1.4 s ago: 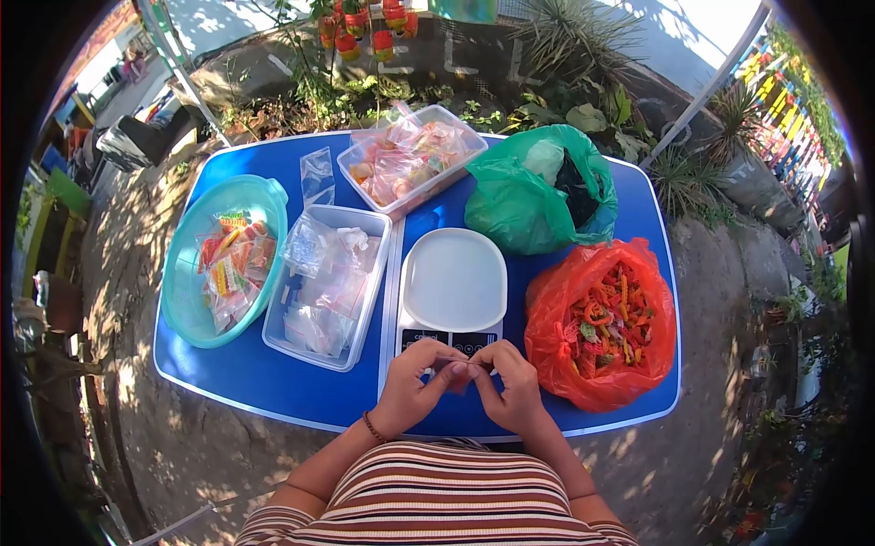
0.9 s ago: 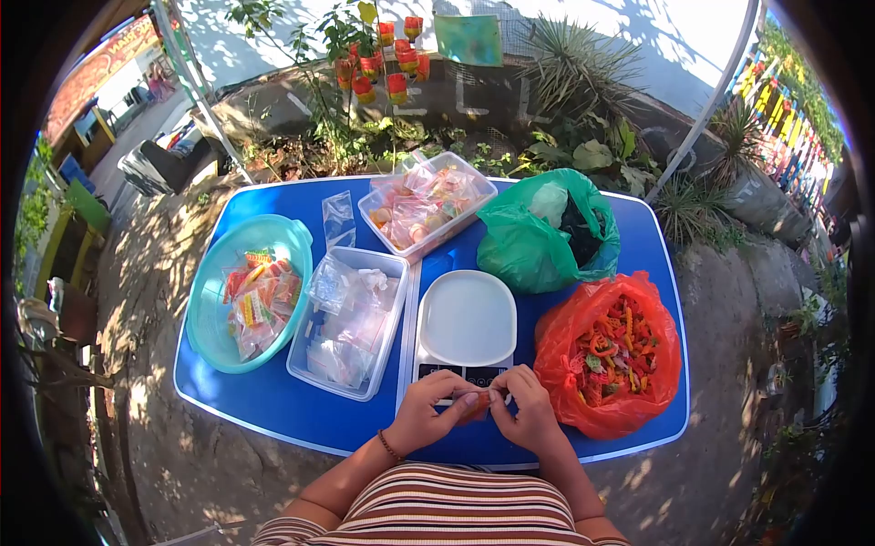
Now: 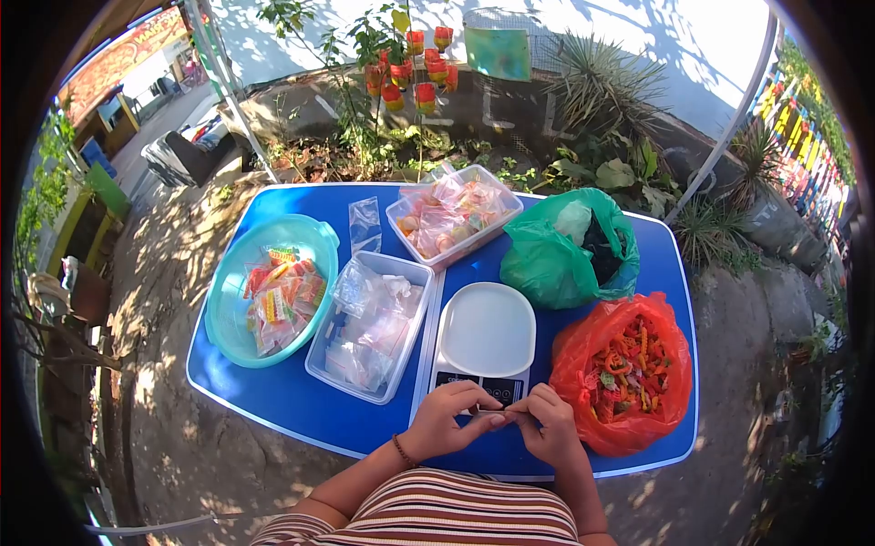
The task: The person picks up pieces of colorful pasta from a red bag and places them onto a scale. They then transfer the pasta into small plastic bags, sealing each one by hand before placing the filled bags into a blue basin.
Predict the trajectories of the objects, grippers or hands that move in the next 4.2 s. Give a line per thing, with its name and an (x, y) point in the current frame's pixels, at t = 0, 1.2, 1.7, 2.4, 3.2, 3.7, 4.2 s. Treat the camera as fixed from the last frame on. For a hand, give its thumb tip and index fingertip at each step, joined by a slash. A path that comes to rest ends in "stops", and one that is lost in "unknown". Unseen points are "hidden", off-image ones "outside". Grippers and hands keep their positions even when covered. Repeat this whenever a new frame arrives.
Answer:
small clear bag of green and orange pasta: (494, 414) (386, 366) (277, 311) (243, 320) stops
left hand: (498, 418)/(494, 414) (376, 394)/(368, 368) (286, 351)/(266, 325) (299, 333)/(283, 299) (298, 331)/(281, 311) (368, 357)/(360, 323) (567, 432)/(595, 395)
right hand: (510, 414)/(511, 411) (393, 399)/(382, 374) (300, 362)/(287, 329) (315, 370)/(296, 336) (316, 372)/(296, 329) (385, 372)/(374, 333) (609, 416)/(623, 399)

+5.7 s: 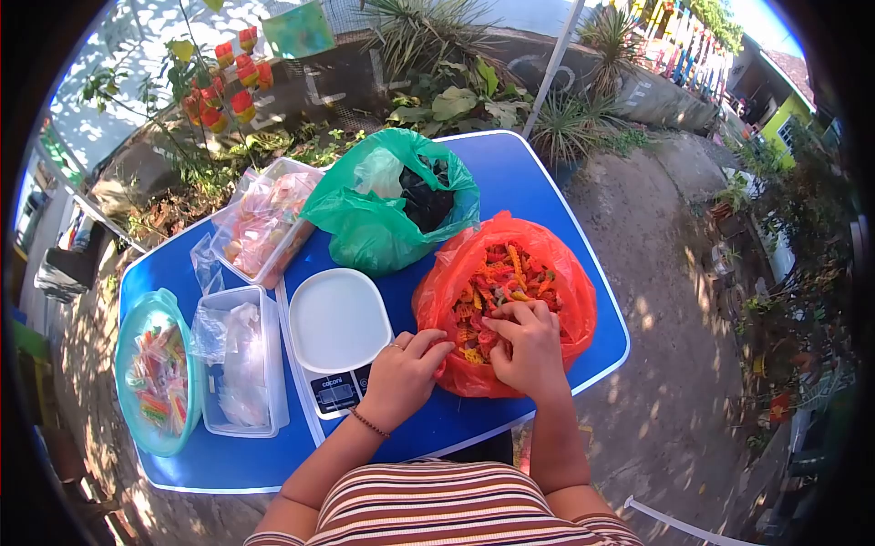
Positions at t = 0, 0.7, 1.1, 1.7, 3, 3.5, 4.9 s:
yellow lattice pasta piece: hidden hidden hidden hidden (474, 283) (335, 314) (334, 325)
red lattice pasta piece: hidden hidden hidden hidden (462, 296) (326, 338) (329, 338)
left hand: (433, 367)/(450, 345) (445, 407)/(459, 375) (445, 410)/(457, 378) (447, 416)/(457, 385) (399, 406)/(404, 383) (339, 410)/(331, 392) (454, 423)/(472, 385)
right hand: (504, 339)/(490, 323) (501, 305)/(501, 293) (500, 268)/(503, 255) (493, 268)/(497, 260) (465, 307)/(463, 296) (335, 335)/(330, 328) (525, 297)/(525, 294)

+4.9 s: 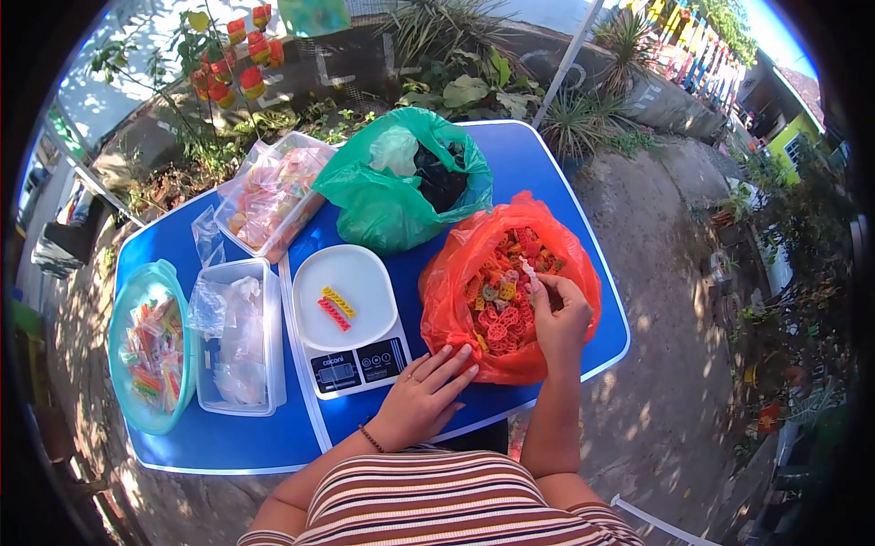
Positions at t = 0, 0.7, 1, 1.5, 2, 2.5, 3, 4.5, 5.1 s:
cream lattice pasta piece: hidden hidden hidden hidden hidden (526, 268) (372, 312) (351, 294) (351, 294)
left hand: (456, 407)/(478, 368) (457, 409)/(475, 370) (455, 410)/(472, 371) (456, 410)/(474, 371) (457, 414)/(475, 375) (453, 409)/(467, 375) (357, 367)/(347, 338) (456, 397)/(470, 374) (403, 402)/(409, 381)
right hand: (534, 283)/(534, 280) (514, 241)/(519, 234) (515, 262)/(517, 250) (566, 270)/(564, 256) (538, 267)/(535, 263) (535, 289)/(532, 282) (383, 336)/(375, 327) (525, 326)/(534, 312) (519, 301)/(516, 289)

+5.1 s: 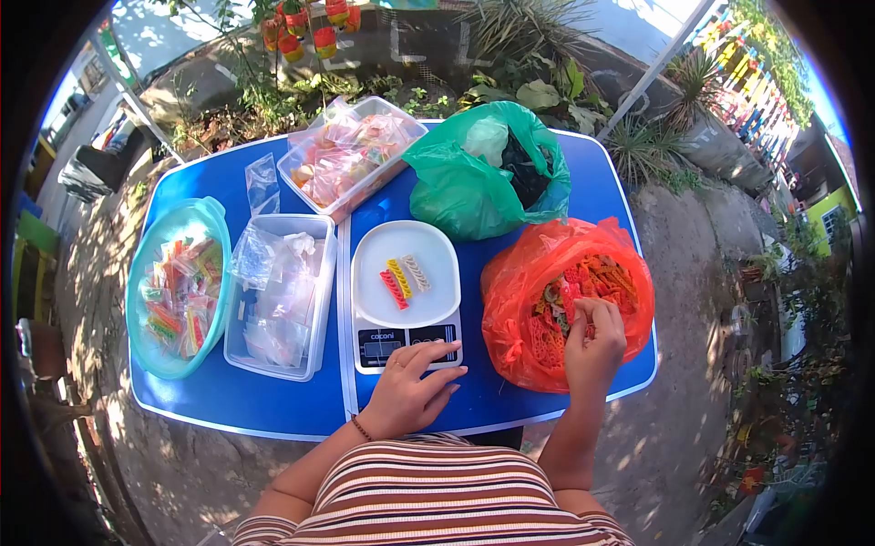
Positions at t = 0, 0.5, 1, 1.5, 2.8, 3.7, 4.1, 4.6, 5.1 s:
small clear zip bag: hidden hidden hidden hidden hidden hidden (268, 308) (289, 294) (387, 328)
orange lattice pasta piece: hidden hidden (521, 296) (416, 274) (411, 281) stops
left hand: (450, 390)/(463, 370) (466, 394)/(482, 375) (421, 369)/(429, 349) (371, 362)/(368, 338) (354, 346)/(359, 326) (291, 315)/(289, 291) (301, 324)/(295, 306) (298, 309)/(284, 303) (390, 365)/(394, 326)
right hand: (583, 313)/(582, 301) (544, 308)/(541, 293) (533, 294)/(543, 280) (418, 276)/(413, 260) (443, 336)/(439, 328) (396, 360)/(386, 351) (393, 357)/(383, 346) (420, 302)/(420, 284) (412, 339)/(410, 335)

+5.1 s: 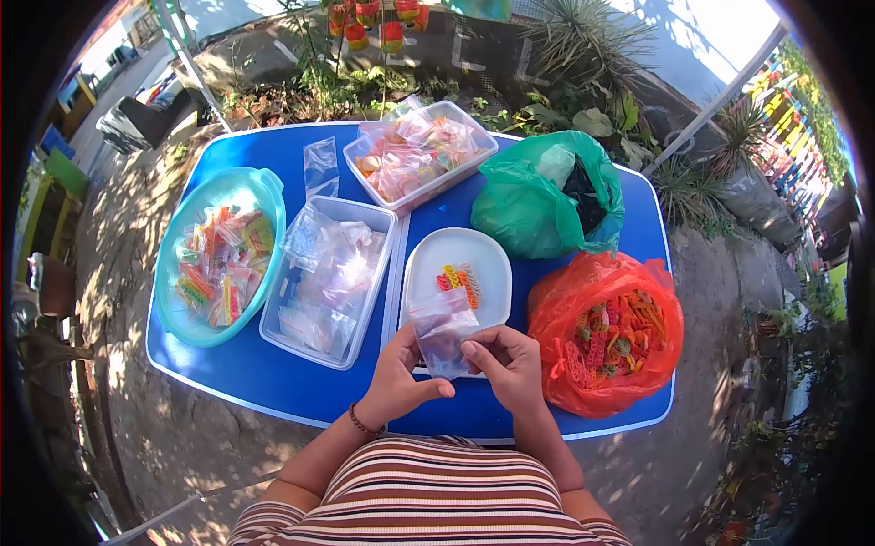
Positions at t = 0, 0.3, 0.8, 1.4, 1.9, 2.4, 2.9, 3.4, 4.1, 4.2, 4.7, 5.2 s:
small clear zip bag: (444, 332) (436, 362) (429, 373) (465, 369) (504, 380) (488, 383) (485, 383) (484, 384) (476, 381) (467, 377) (417, 370) (406, 357)
orange lattice pasta piece: (468, 288) (468, 288) (468, 291) (549, 330) (618, 347) hidden hidden hidden hidden hidden hidden hidden
white twisted pasta piece: hidden hidden hidden hidden hidden hidden hidden hidden (647, 307) (624, 304) (454, 278) (454, 278)
left hand: (447, 369)/(451, 331) (429, 333)/(442, 317) (435, 350)/(442, 341) (474, 359)/(483, 351) (511, 374)/(521, 364) (494, 372)/(503, 364) (491, 371)/(500, 363) (489, 374)/(498, 366) (481, 369)/(490, 360) (471, 367)/(479, 356) (414, 356)/(427, 348) (401, 342)/(413, 335)
right hand: (467, 346)/(463, 342) (452, 367)/(449, 366) (475, 310)/(483, 301) (561, 344)/(570, 338) (622, 345)/(626, 338) (608, 310)/(618, 303) (631, 328)/(633, 326) (619, 323)/(623, 320) (646, 326)/(649, 327) (626, 322)/(629, 323) (507, 319)/(510, 309) (499, 334)/(502, 323)

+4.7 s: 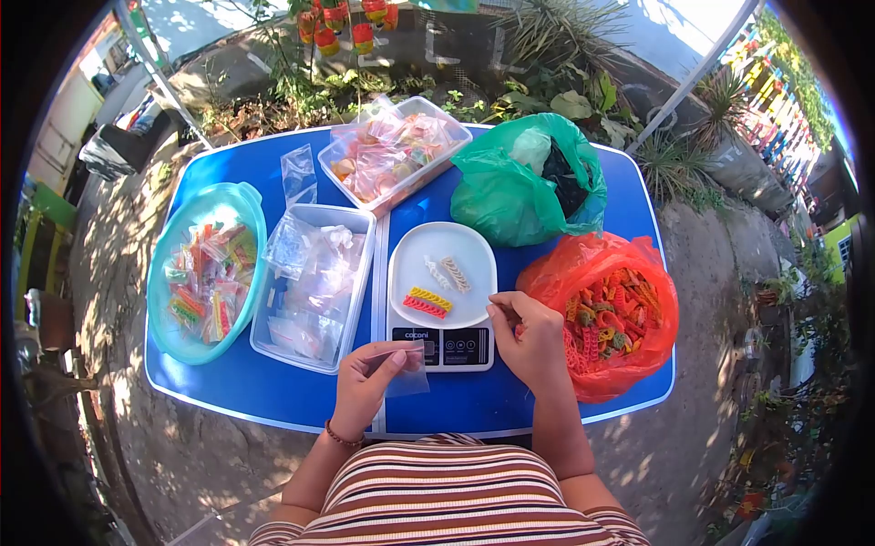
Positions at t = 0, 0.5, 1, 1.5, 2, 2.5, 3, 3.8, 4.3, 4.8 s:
small clear zip bag: (406, 369) (394, 356) (396, 357) (399, 363) (417, 363) (431, 389) (428, 367) (441, 366) (420, 358) (427, 360)
yellow lattice pasta piece: (431, 298) (431, 298) (431, 298) (421, 297) (440, 346) (434, 362) (436, 379) (432, 373) stops
red lattice pasta piece: (425, 307) (425, 307) (425, 307) (425, 307) (425, 307) (425, 307) (441, 304) (441, 358) (412, 363) (421, 369)
cream lattice pasta piece: (455, 274) (455, 274) (455, 274) (455, 274) (455, 274) (455, 274) (455, 274) (455, 274) (454, 277) (452, 311)
left hand: (402, 354)/(415, 346) (386, 342)/(399, 333) (388, 342)/(401, 332) (393, 348)/(405, 340) (432, 362)/(426, 351) (447, 386)/(444, 377) (416, 341)/(437, 342) (447, 375)/(446, 356) (406, 343)/(421, 336) (424, 353)/(432, 345)
right hand: (492, 309)/(495, 299) (485, 325)/(487, 313) (482, 328)/(484, 318) (437, 315)/(432, 305) (461, 347)/(457, 337) (444, 354)/(445, 344) (458, 314)/(461, 307) (457, 350)/(447, 334) (465, 290)/(470, 274) (463, 324)/(460, 309)

